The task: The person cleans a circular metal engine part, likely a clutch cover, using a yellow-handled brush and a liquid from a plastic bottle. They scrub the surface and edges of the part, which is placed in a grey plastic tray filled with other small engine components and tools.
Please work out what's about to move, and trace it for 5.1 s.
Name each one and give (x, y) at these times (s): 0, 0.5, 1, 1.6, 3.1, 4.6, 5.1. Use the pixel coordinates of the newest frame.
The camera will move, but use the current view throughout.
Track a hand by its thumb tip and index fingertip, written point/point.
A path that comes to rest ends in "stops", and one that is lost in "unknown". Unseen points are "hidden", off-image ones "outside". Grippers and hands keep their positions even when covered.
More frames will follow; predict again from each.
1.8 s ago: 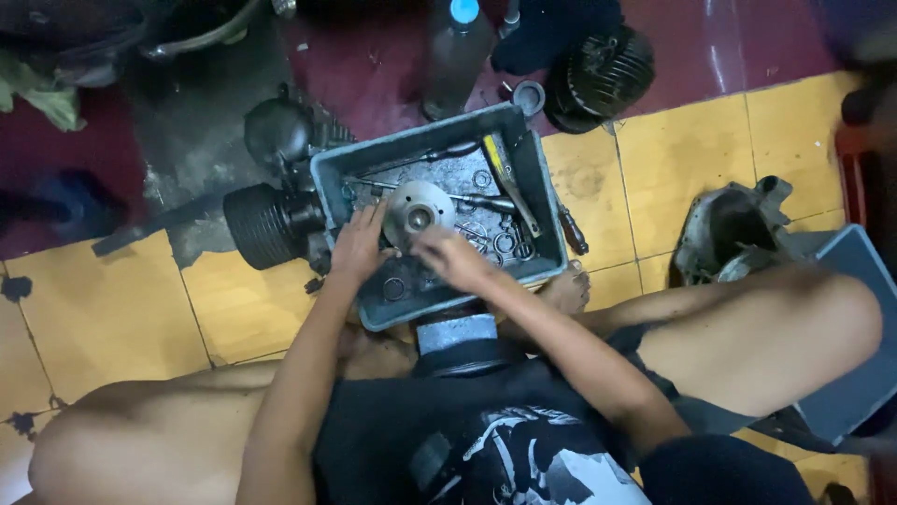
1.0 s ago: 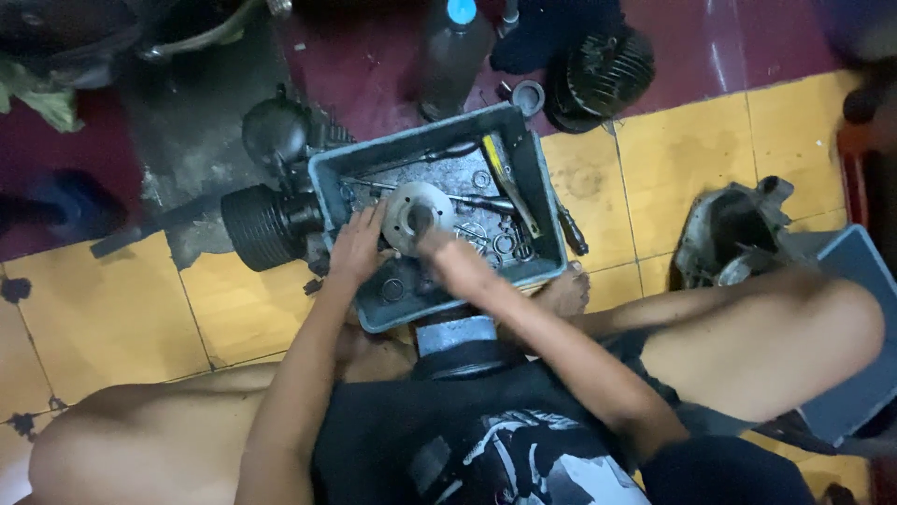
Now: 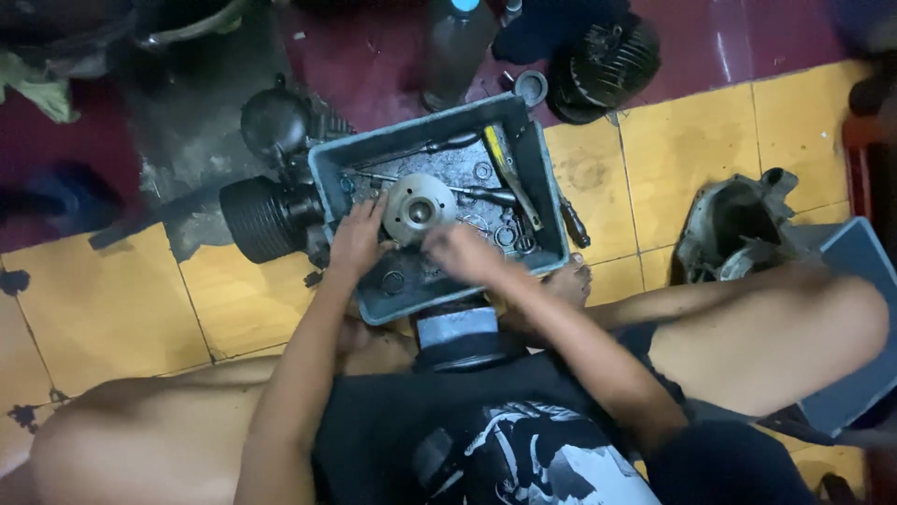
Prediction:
small dark-handled cleaning brush: (421, 243) (441, 228) (453, 216) (439, 204) (447, 177) (485, 173) (474, 188)
left hand: (392, 244)/(385, 195) (394, 246)/(387, 191) (395, 245)/(386, 192) (395, 244)/(389, 191) (393, 243)/(389, 191) (414, 226)/(417, 188) (416, 229)/(398, 192)
right hand: (432, 255)/(426, 254) (438, 238)/(433, 239) (456, 232)/(456, 235) (441, 234)/(441, 241) (451, 192)/(448, 187) (486, 162)/(484, 166) (474, 185)/(465, 175)

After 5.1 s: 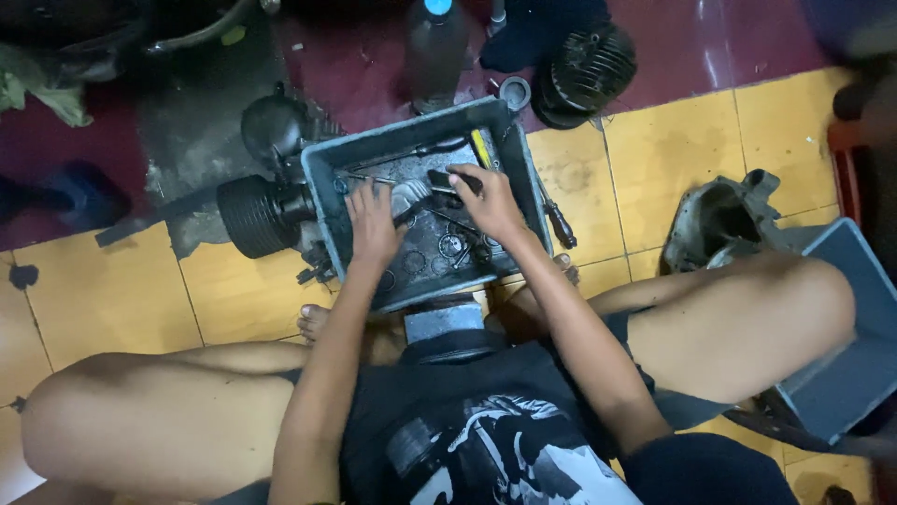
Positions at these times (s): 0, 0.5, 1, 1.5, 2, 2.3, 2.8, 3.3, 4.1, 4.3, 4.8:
round finned metal engine part: (408, 199) (406, 213) (421, 221) (431, 216) (424, 213) (426, 213) (428, 216) (427, 215) (430, 214) (426, 210) (425, 207)
small dark-handled cleaning brush: (453, 181) (440, 183) (456, 189) (462, 200) (462, 178) (455, 178) (449, 214) (452, 181) (457, 202) (454, 188) (453, 193)
left hand: (404, 227)/(387, 191) (407, 234)/(397, 195) (420, 245)/(409, 204) (427, 241)/(422, 194) (424, 237)/(415, 189) (425, 237)/(417, 188) (419, 240)/(417, 193) (424, 242)/(417, 194) (425, 236)/(418, 187) stops
right hand: (453, 178)/(445, 169) (452, 193)/(445, 193) (451, 189)/(449, 194) (458, 195)/(457, 203) (466, 173)/(458, 175) (459, 175)/(453, 179) (443, 216)/(437, 217) (455, 176)/(450, 176) (456, 194)/(450, 202) (456, 182)/(452, 186) (452, 186)/(448, 192)

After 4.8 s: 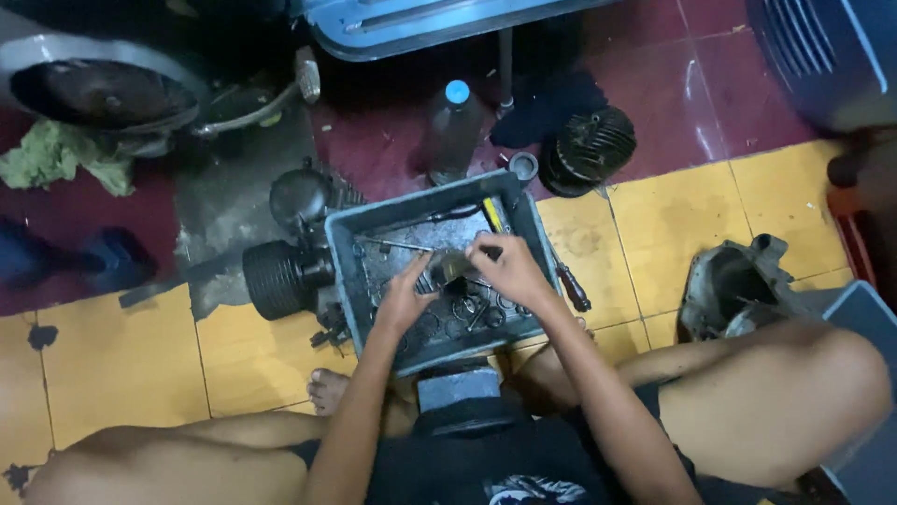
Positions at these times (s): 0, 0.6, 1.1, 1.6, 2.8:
left hand: (437, 295)/(432, 252) (436, 294)/(431, 250) (434, 291)/(428, 250) (434, 293)/(428, 250) (422, 300)/(413, 265)
right hand: (469, 253)/(465, 258) (471, 249)/(466, 248) (466, 258)/(463, 253) (466, 257)/(465, 251) (455, 266)/(455, 260)

